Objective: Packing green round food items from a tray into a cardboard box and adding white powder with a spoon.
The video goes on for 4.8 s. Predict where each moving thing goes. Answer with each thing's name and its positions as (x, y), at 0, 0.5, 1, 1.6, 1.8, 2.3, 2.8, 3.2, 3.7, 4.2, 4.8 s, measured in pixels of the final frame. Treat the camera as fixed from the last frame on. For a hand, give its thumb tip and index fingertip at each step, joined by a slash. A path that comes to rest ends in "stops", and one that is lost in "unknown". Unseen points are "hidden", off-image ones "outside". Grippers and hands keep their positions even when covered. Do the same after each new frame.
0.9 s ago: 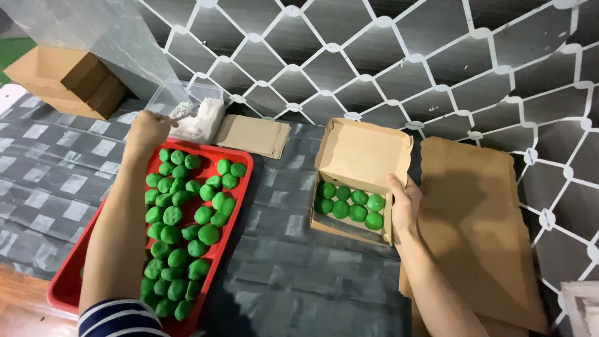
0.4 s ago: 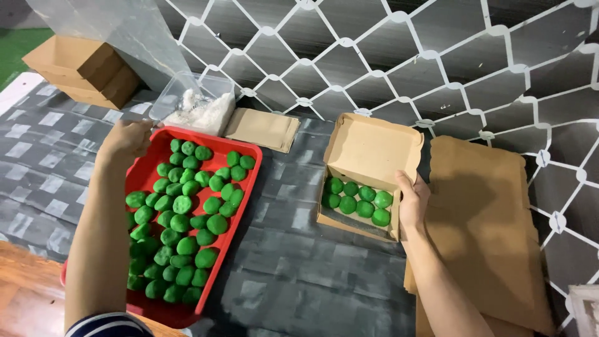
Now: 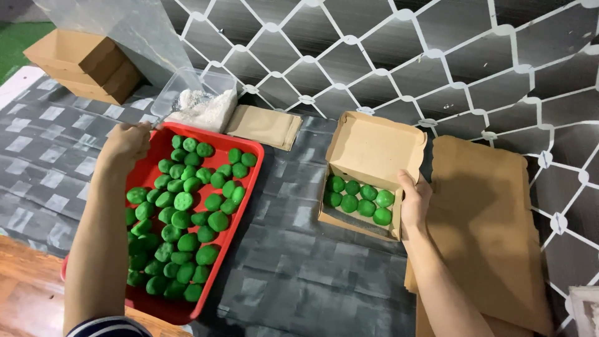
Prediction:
metal spoon: (168, 117) (163, 114) (175, 114) (278, 156) (309, 186) (323, 199) (326, 209) (329, 207) (329, 212) (338, 214) (349, 221)
left hand: (148, 123)/(138, 139) (142, 123)/(160, 133) (153, 128)/(149, 140) (248, 158)/(237, 182) (278, 179)/(270, 201) (296, 193)/(287, 205) (289, 211)/(305, 202) (287, 212)/(316, 194) (286, 217)/(316, 199) (291, 221)/(310, 216) (306, 223)/(320, 227)
right hand: (401, 173)/(398, 163) (402, 172)/(407, 172) (397, 174)/(395, 170) (396, 163)/(395, 167) (397, 165)/(396, 168) (401, 166)/(402, 171) (404, 176)/(402, 166) (403, 176)/(401, 167) (403, 179)/(399, 177) (402, 179)/(398, 171) (401, 183)/(399, 188)

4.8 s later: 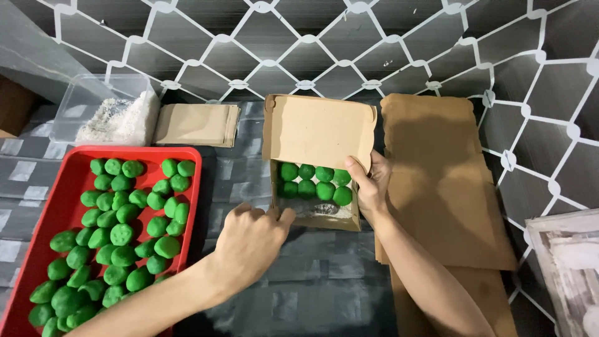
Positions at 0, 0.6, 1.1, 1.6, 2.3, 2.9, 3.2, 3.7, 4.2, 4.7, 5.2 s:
metal spoon: (305, 213) (289, 206) (277, 209) (279, 216) (282, 216) (286, 212) (284, 212) (290, 211) (304, 214) (291, 202) (273, 208)
left hand: (260, 226)/(275, 227) (242, 227)/(262, 216) (230, 228)/(250, 217) (249, 231)/(257, 223) (256, 233)/(262, 225) (255, 232)/(268, 216) (258, 232)/(267, 220) (261, 233)/(275, 219) (273, 237)/(288, 221) (239, 241)/(262, 214) (242, 225)/(249, 217)
right hand: (350, 160)/(350, 166) (350, 159)/(346, 162) (350, 158)/(348, 164) (350, 160)/(357, 173) (349, 159)/(353, 171) (349, 159)/(347, 165) (348, 159)/(357, 174) (349, 159)/(352, 171) (347, 158)/(346, 164) (349, 155)/(345, 151) (347, 153)/(345, 147)

